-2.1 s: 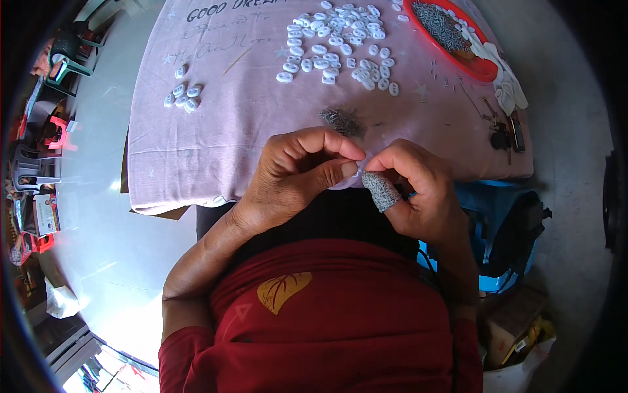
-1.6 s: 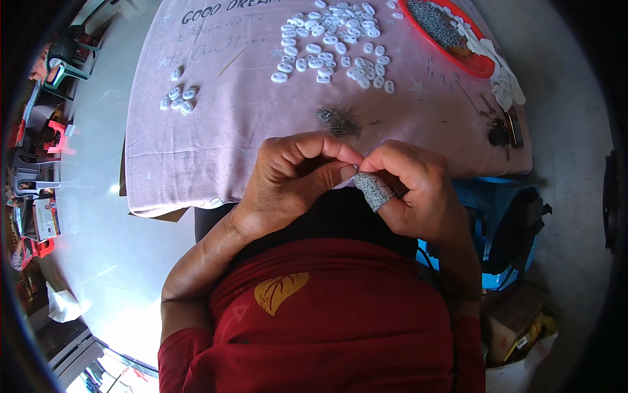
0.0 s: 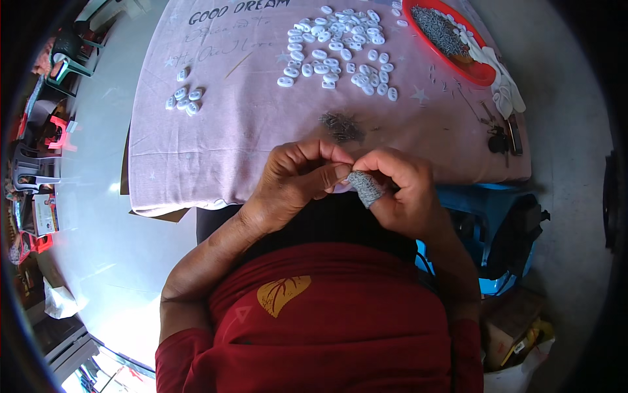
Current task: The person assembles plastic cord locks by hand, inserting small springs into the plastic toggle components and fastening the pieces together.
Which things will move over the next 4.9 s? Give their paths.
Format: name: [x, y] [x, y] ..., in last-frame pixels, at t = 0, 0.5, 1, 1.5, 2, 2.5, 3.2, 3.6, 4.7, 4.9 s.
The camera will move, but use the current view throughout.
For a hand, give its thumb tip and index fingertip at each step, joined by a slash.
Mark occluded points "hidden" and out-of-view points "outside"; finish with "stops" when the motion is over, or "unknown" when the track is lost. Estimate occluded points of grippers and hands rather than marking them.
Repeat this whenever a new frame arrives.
white oval cord lock housing: [362, 80] [357, 78] [371, 144] [362, 153] [363, 157] [373, 159] [365, 160] [364, 160] [360, 158] [359, 156]
small white cord lock plunger: [344, 182] [346, 168] [347, 157] [353, 164] [354, 167] [349, 163] [349, 166] [348, 166] [353, 166] [353, 165]
small metal spring: [351, 171] [351, 162] [350, 151] [352, 153] [354, 155] [355, 157] [355, 161] [354, 160] [351, 154] [350, 151]
left hand: [344, 171]/[350, 162] [341, 158]/[347, 151] [338, 150]/[344, 143] [343, 158]/[349, 150] [343, 158]/[352, 152] [341, 154]/[346, 148] [344, 159]/[349, 152] stops
right hand: [366, 183]/[360, 170] [379, 88]/[368, 72] [388, 148]/[384, 136] [385, 162]/[371, 142] [376, 166]/[367, 140] [384, 174]/[374, 154] [386, 177]/[365, 147] [385, 178]/[365, 147] [385, 176]/[363, 144] [383, 173]/[363, 141]

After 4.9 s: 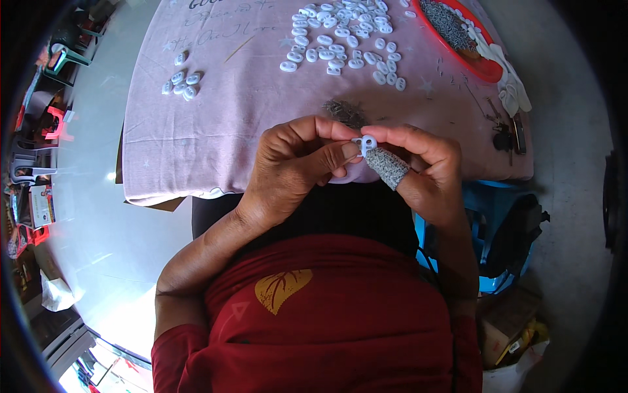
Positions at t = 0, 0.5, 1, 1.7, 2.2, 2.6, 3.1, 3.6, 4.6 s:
white oval cord lock housing: [368, 144] [362, 146] [363, 139] [363, 149] [363, 155] [361, 154] [359, 157] [359, 149] [209, 72]
left hand: [348, 149]/[353, 138] [347, 147]/[351, 142] [343, 134]/[352, 133] [350, 139]/[359, 146] [352, 147]/[360, 152] [350, 144]/[357, 150] [348, 149]/[354, 155] [343, 145]/[351, 148] [311, 118]/[310, 102]
right hand: [390, 164]/[370, 129] [381, 163]/[364, 133] [369, 156]/[367, 118] [376, 161]/[368, 123] [381, 159]/[366, 131] [382, 153]/[367, 130] [375, 159]/[378, 158] [369, 157]/[366, 141] [404, 124]/[395, 109]

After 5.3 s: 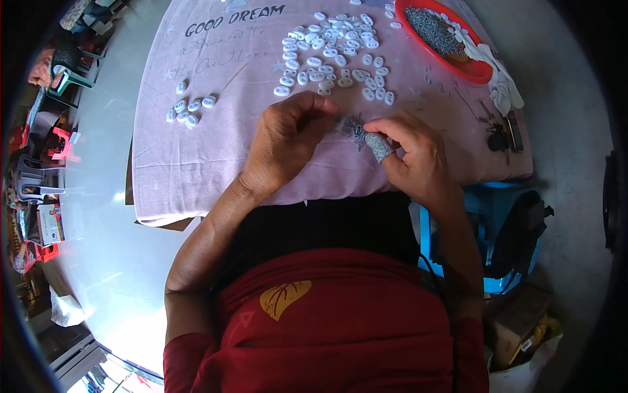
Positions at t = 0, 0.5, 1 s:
small metal spring: [363, 132] [353, 126] [349, 126]
left hand: [328, 122]/[333, 115] [340, 125]/[344, 117] [343, 120]/[343, 114]
right hand: [389, 145]/[377, 126] [374, 142]/[363, 120] [370, 141]/[361, 125]

